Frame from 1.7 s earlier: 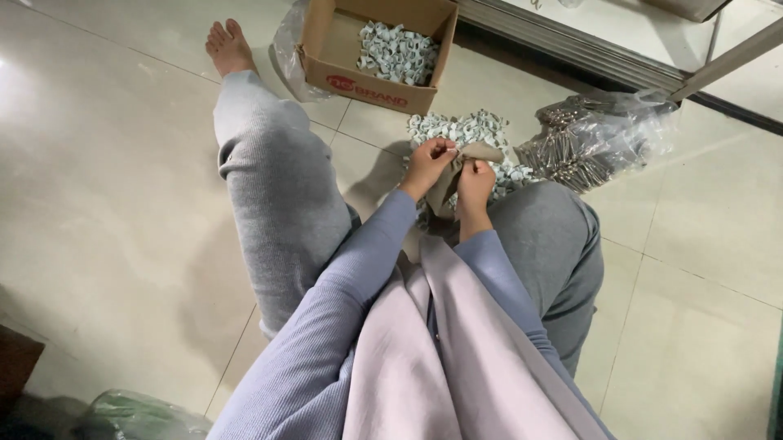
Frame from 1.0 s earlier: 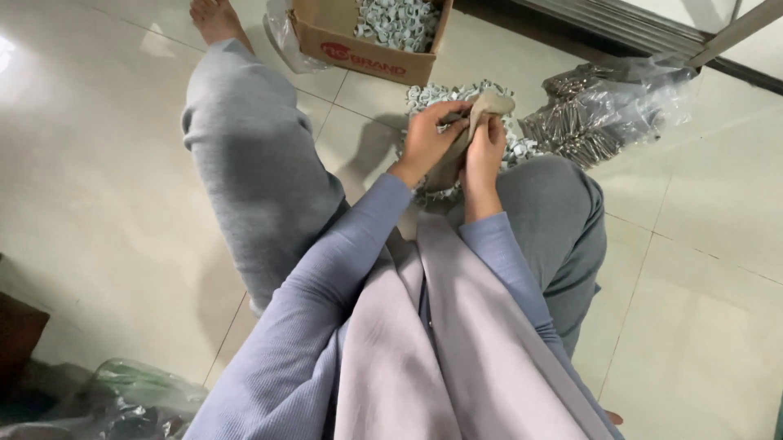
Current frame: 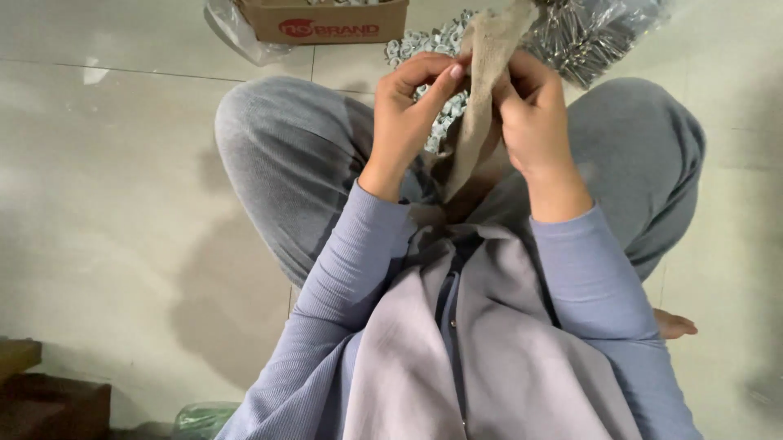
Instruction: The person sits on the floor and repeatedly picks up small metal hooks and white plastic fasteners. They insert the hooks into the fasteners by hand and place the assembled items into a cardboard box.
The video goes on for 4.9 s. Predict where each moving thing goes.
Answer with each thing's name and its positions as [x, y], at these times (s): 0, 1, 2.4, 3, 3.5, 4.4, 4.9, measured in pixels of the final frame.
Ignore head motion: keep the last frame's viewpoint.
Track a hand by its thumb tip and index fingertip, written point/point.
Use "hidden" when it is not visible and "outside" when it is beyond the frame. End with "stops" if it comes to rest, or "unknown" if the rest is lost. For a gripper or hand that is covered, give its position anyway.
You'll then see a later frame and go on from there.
beige cloth: [482, 79] [431, 97] [426, 113] [429, 78] [428, 53] [535, 36] [494, 14]
left hand: [457, 68]/[463, 70] [408, 43]/[418, 36] [394, 68]/[401, 75] [441, 54]/[435, 63] [430, 61]/[425, 58] [414, 75]/[412, 59] [416, 29]/[424, 36]
right hand: [481, 63]/[464, 58] [434, 94]/[429, 99] [422, 91]/[420, 104] [435, 69]/[434, 73] [442, 31]/[428, 39] [526, 37]/[506, 34] outside/[488, 5]

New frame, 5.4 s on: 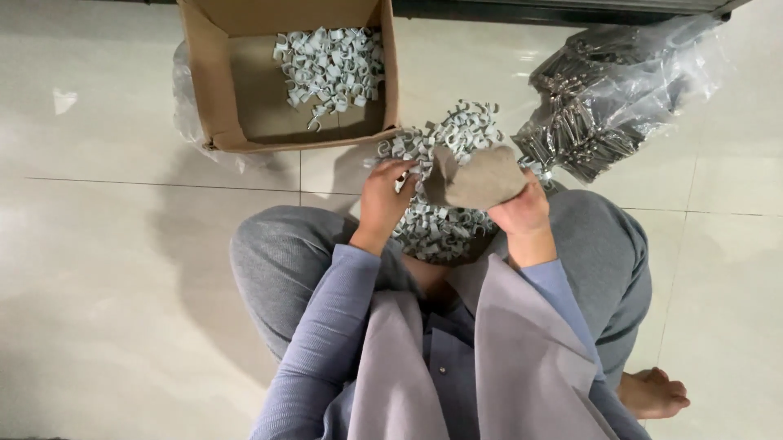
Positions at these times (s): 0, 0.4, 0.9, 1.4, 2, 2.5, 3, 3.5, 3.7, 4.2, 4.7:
beige cloth: [477, 178] [438, 174] [426, 192] [442, 197] [425, 181] [443, 180] [432, 175] [442, 188] [441, 192] [431, 179] [427, 186]
white plastic clip: hidden hidden hidden [439, 186] [421, 178] [433, 176] [428, 173] [429, 179] [432, 181] hidden hidden
left hand: [413, 171]/[415, 160] [428, 184]/[437, 177] [418, 182]/[424, 195] [434, 181]/[440, 175] [414, 171]/[415, 174] [437, 175]/[430, 167] [427, 168]/[426, 162] [423, 170]/[428, 191] [421, 172]/[426, 194] [323, 177]/[314, 181] [369, 167]/[361, 168]
right hand: [525, 174]/[501, 172] [456, 169]/[452, 144] [430, 176]/[417, 165] [443, 169]/[437, 170] [432, 174]/[422, 161] [442, 168]/[440, 169] [441, 163]/[431, 155] [437, 169]/[442, 183] [446, 163]/[446, 185] [455, 146]/[440, 149] [441, 156]/[438, 159]

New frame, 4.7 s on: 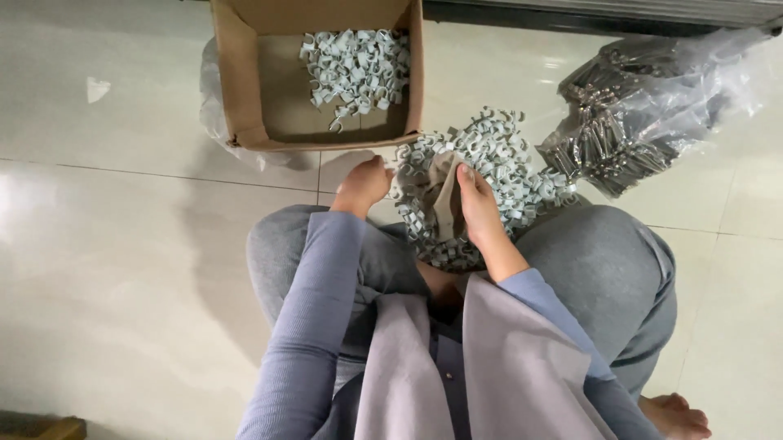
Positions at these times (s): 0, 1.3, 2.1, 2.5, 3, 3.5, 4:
beige cloth: [445, 193] [448, 211] [444, 200] [446, 221] [449, 224] [467, 204] [473, 188]
white plastic clip: hidden [431, 206] [434, 183] [428, 170] [419, 152] [408, 131] hidden
left hand: [387, 170]/[379, 170] [437, 187]/[434, 212] [429, 178]/[427, 201] [434, 192]/[431, 211] [439, 200]/[436, 218] [397, 152]/[416, 155] [416, 197]/[410, 181]
right hand: [462, 164]/[458, 166] [422, 203]/[454, 221] [427, 193]/[439, 182] [435, 195]/[447, 209] [439, 195]/[448, 207] [494, 167]/[481, 186] [483, 180]/[499, 152]

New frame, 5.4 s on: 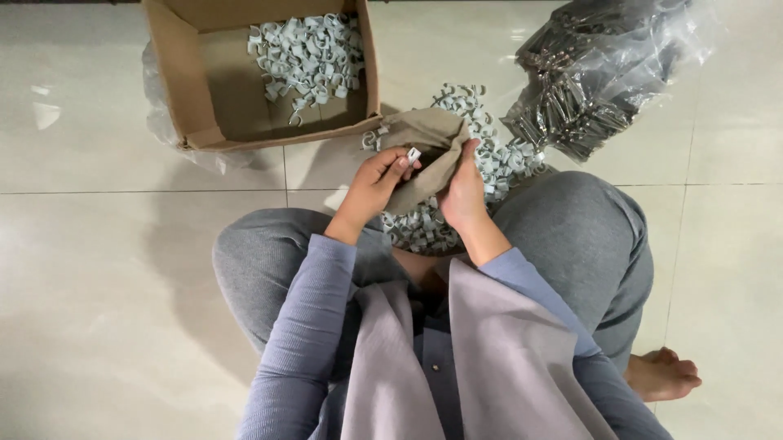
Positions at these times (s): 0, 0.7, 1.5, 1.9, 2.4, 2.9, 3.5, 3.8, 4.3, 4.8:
beige cloth: [427, 156] [416, 178] [408, 172] [411, 169] [423, 182] [472, 149] [427, 181] [431, 199] [414, 245] [432, 293]
white plastic clip: [412, 155] [406, 165] [407, 176] [410, 179] [423, 162] hidden hidden hidden hidden hidden
left hand: [406, 158]/[418, 164] [404, 163]/[407, 183] [398, 159]/[399, 184] [401, 160]/[399, 188] [403, 160]/[408, 177] [368, 179]/[362, 174] [366, 180]/[367, 184] [382, 178]/[380, 178] [401, 227]/[406, 219] [416, 240]/[417, 257]
right hand: [463, 134]/[433, 141] [417, 161]/[417, 168] [419, 166]/[400, 155] [417, 178]/[412, 165] [437, 155]/[430, 159] [526, 118]/[485, 104] [427, 160]/[429, 154] [440, 176]/[450, 176] [413, 241]/[413, 212] [410, 273]/[444, 265]

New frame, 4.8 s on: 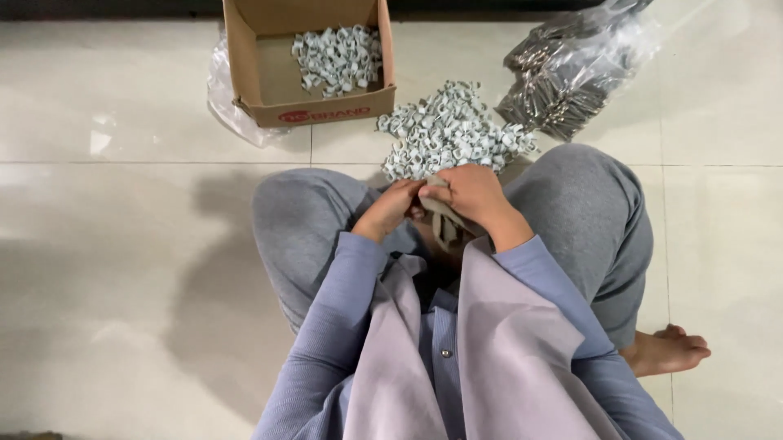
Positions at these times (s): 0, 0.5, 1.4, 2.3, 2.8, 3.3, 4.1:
beige cloth: [440, 213] [448, 153] [440, 131] [499, 136] [506, 133] [485, 153] [473, 121]
left hand: [426, 181]/[427, 196] [416, 137]/[419, 156] [429, 118]/[424, 143] [533, 133]/[543, 126] [528, 143]/[533, 138] [473, 136]/[488, 137] [428, 122]/[437, 123]
right hand: [421, 188]/[451, 191] [445, 116]/[458, 130] [440, 110]/[443, 132] [513, 111]/[475, 131] [517, 103]/[492, 114] [516, 115]/[495, 116] [499, 90]/[482, 85]

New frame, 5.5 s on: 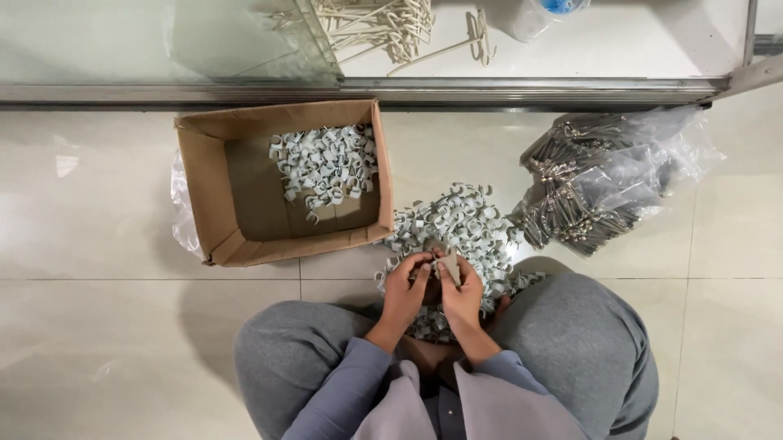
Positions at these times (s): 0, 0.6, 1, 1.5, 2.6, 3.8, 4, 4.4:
beige cloth: [445, 271] [436, 278] [437, 284] [431, 296] [427, 290] [487, 271] [489, 267] [483, 294]
left hand: [424, 263]/[430, 254] [419, 263]/[422, 269] [414, 263]/[420, 275] [419, 279]/[419, 289] [409, 278]/[424, 289] [407, 293]/[414, 286] [413, 298]/[417, 288] [421, 306]/[426, 291]
right hand: [446, 262]/[448, 254] [435, 268]/[435, 259] [430, 274]/[437, 265] [428, 294]/[429, 280] [421, 294]/[426, 274] [490, 244]/[510, 238] [488, 247]/[506, 238] [474, 287]/[484, 268]

